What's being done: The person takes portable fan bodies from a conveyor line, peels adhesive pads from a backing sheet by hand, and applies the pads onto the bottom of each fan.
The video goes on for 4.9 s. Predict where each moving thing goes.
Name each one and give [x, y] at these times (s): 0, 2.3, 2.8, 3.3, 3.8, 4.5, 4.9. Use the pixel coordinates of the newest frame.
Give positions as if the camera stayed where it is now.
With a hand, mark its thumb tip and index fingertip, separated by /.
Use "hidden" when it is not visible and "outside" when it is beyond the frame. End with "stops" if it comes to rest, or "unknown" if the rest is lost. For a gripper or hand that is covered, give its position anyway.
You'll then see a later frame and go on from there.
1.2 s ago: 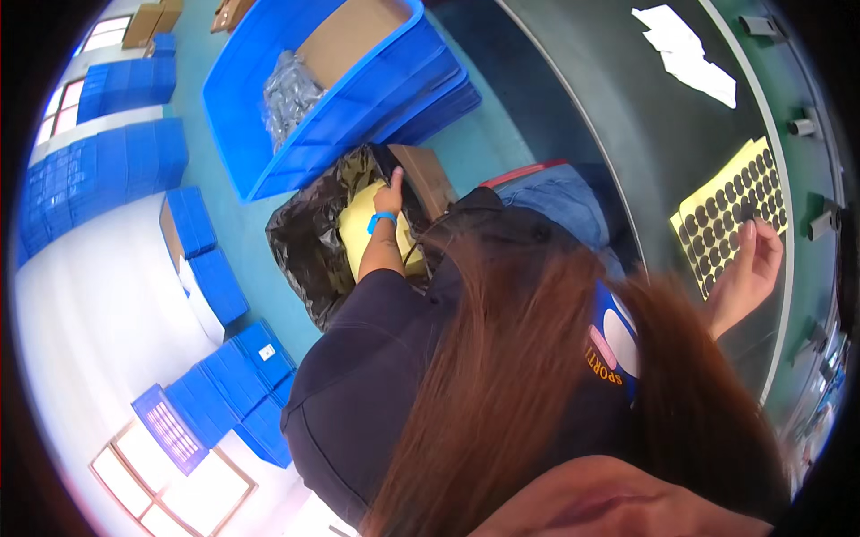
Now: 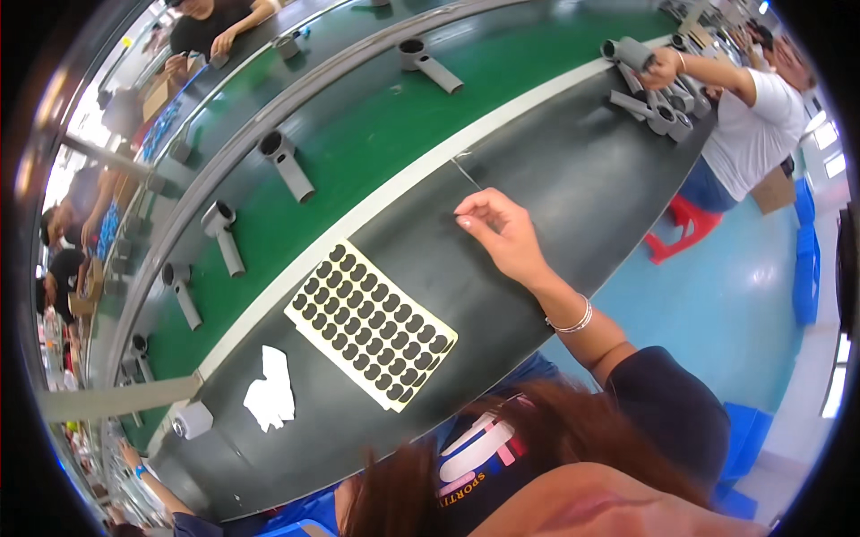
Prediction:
black oval adhesive pad: hidden [426, 173] [448, 126] [455, 124] [448, 134] [445, 135] [427, 141]
right hand: [462, 220]/[459, 213] [444, 196]/[439, 167] [452, 154]/[457, 120] [458, 150]/[465, 120] [454, 160]/[461, 128] [446, 160]/[455, 131] [430, 168]/[437, 137]

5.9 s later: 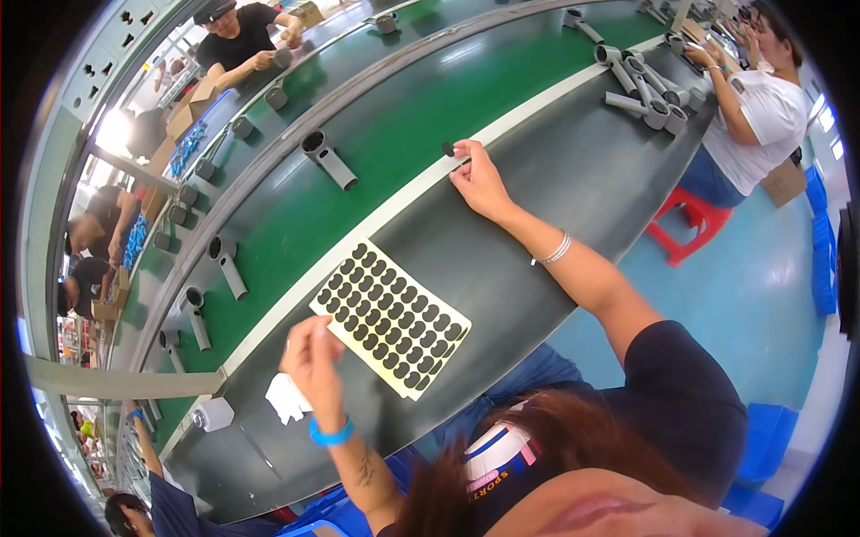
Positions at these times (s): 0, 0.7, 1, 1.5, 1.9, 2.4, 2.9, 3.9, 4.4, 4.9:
gray portable fan body: [327, 158] [327, 158] [327, 158] [327, 158] [327, 158] [327, 158] [327, 158] [240, 223] [236, 220] [229, 227]
black oval adhesive pad: [447, 149] [429, 175] [383, 228] [384, 222] [384, 214] [386, 216] stops
left hand: [318, 326]/[327, 320] [324, 322]/[314, 315] [323, 322]/[317, 315] [341, 319]/[321, 311] [341, 318]/[320, 308] [343, 320]/[330, 312] [341, 317]/[330, 311] [259, 239]/[240, 238] [246, 234]/[235, 230] [241, 233]/[225, 234]
right hand: [453, 174]/[458, 147] [442, 179]/[443, 158] [407, 273]/[395, 232] [408, 267]/[396, 229] [405, 261]/[395, 222] [407, 260]/[398, 222] [406, 257]/[398, 220] [411, 259]/[398, 224] stops

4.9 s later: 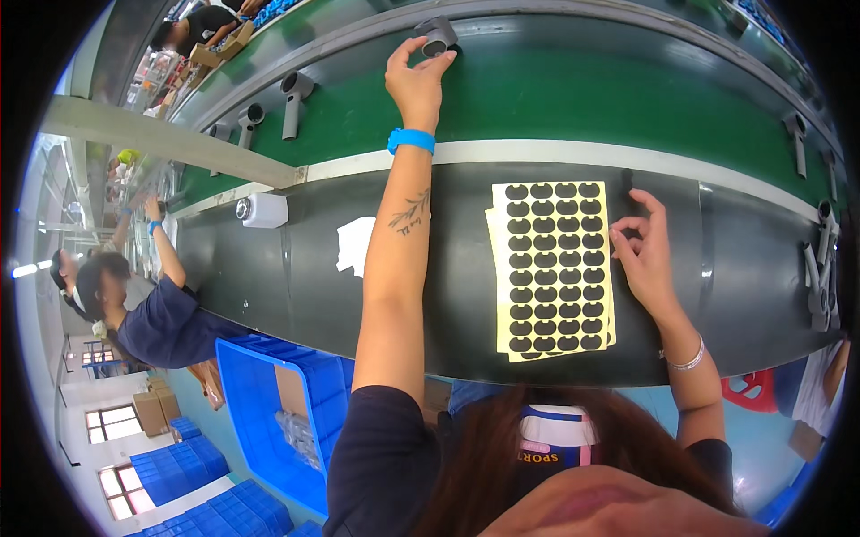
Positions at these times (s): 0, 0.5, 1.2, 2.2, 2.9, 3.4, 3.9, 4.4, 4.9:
gray portable fan body: [435, 38] [481, 70] [447, 53] [402, 66] stops
gray portable fan body: [797, 141] [797, 141] [797, 141] [768, 124] [581, 136] [567, 125] [612, 143] [594, 165] [565, 148]
black oval adhesive pad: [628, 180] [627, 181] [629, 176] hidden [783, 94] [735, 63] [735, 54] [718, 58] [583, 103]
left hand: [450, 54]/[427, 40] [495, 84]/[472, 56] [450, 92]/[451, 76] [450, 242]/[458, 226] [586, 104]/[496, 16] [584, 114]/[463, 9] [495, 60]/[524, 46] [496, 72]/[503, 57] [497, 84]/[477, 47]
right hand: [616, 233]/[632, 194] [617, 234]/[634, 195] [616, 230]/[632, 193] [771, 144]/[806, 153] [625, 246]/[809, 187] [610, 229]/[764, 139] [645, 222]/[795, 136] [637, 225]/[780, 149] [599, 201]/[692, 79]

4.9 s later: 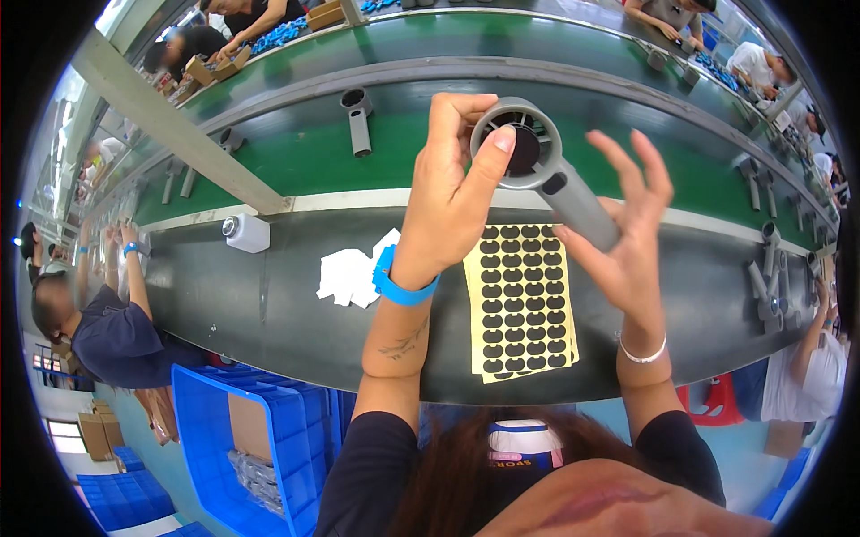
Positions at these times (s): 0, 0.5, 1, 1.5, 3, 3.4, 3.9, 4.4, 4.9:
gray portable fan body: [548, 177] [533, 190] [548, 194] [552, 197] [562, 188] [571, 167] [598, 120] [603, 145] [603, 145]
black oval adhesive pad: [556, 151] [492, 180] [500, 174] [491, 195] [502, 188] [568, 135] [567, 178] [564, 211] [562, 236]
left hand: [507, 133]/[491, 105] [495, 135]/[508, 96] [492, 131]/[508, 91] [499, 149]/[507, 93] [508, 148]/[493, 94] [503, 137]/[480, 81] [432, 113]/[414, 63] [472, 124]/[470, 79] [551, 256]/[554, 242]
right hand: [565, 224]/[633, 131] [517, 238]/[543, 159] [517, 231]/[536, 165] [514, 245]/[518, 183] [511, 253]/[527, 175] [534, 220]/[595, 141] [578, 139]/[615, 108] [587, 180]/[617, 149] [575, 247]/[574, 236]

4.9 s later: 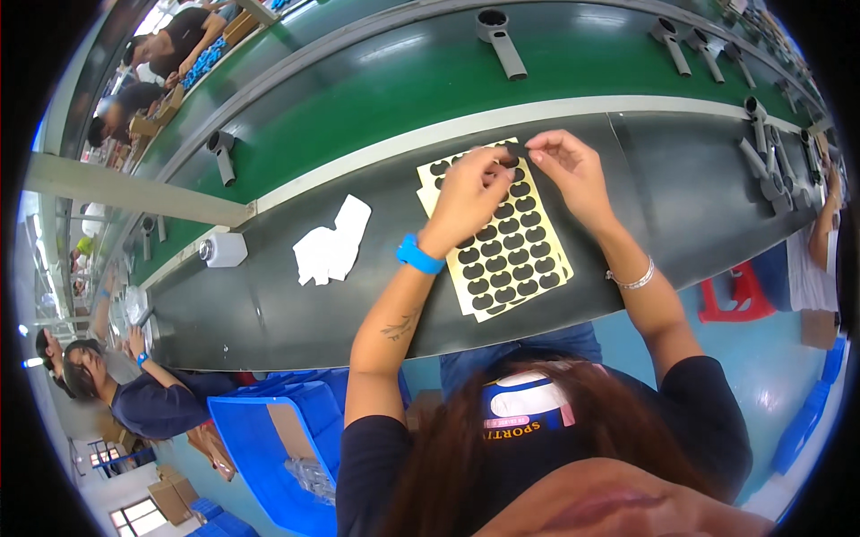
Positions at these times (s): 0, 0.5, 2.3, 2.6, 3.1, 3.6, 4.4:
black oval adhesive pad: [516, 149] [512, 177] hidden hidden hidden [477, 206] hidden
left hand: [510, 173]/[510, 158] [508, 190]/[509, 193] [422, 161]/[407, 149] [418, 167]/[409, 153] [419, 199]/[414, 185] [424, 193]/[419, 184] [417, 195]/[414, 183]
right hand: [533, 157]/[530, 146] [525, 176]/[520, 159] unknown

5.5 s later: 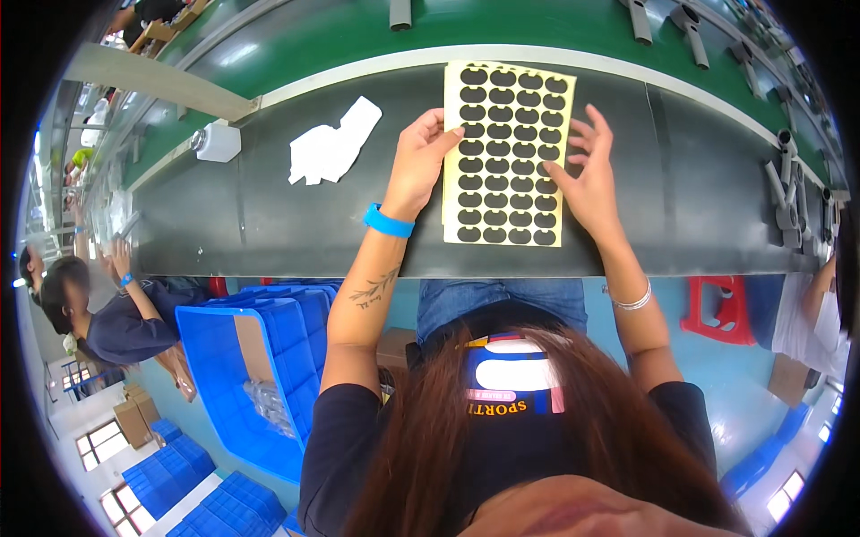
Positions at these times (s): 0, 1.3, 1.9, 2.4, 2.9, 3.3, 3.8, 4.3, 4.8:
yellow sheets of black adhesive pads: [508, 154] [499, 128] [494, 134] [500, 139] [502, 137] [496, 144] [497, 136] [496, 146] [494, 144]
left hand: [464, 133]/[466, 120] [457, 108]/[451, 81] [453, 112]/[447, 91] [458, 115]/[450, 94] [459, 114]/[451, 93] [454, 123]/[446, 102] [454, 114]/[447, 93] [450, 122]/[443, 102] [446, 120]/[440, 101]
right hand: [548, 162]/[589, 108] [554, 98]/[580, 63] [546, 105]/[559, 77] [550, 108]/[560, 83] [551, 107]/[561, 82] [546, 115]/[555, 90] [552, 103]/[561, 79] [551, 115]/[557, 89] [653, 59]/[673, 50]

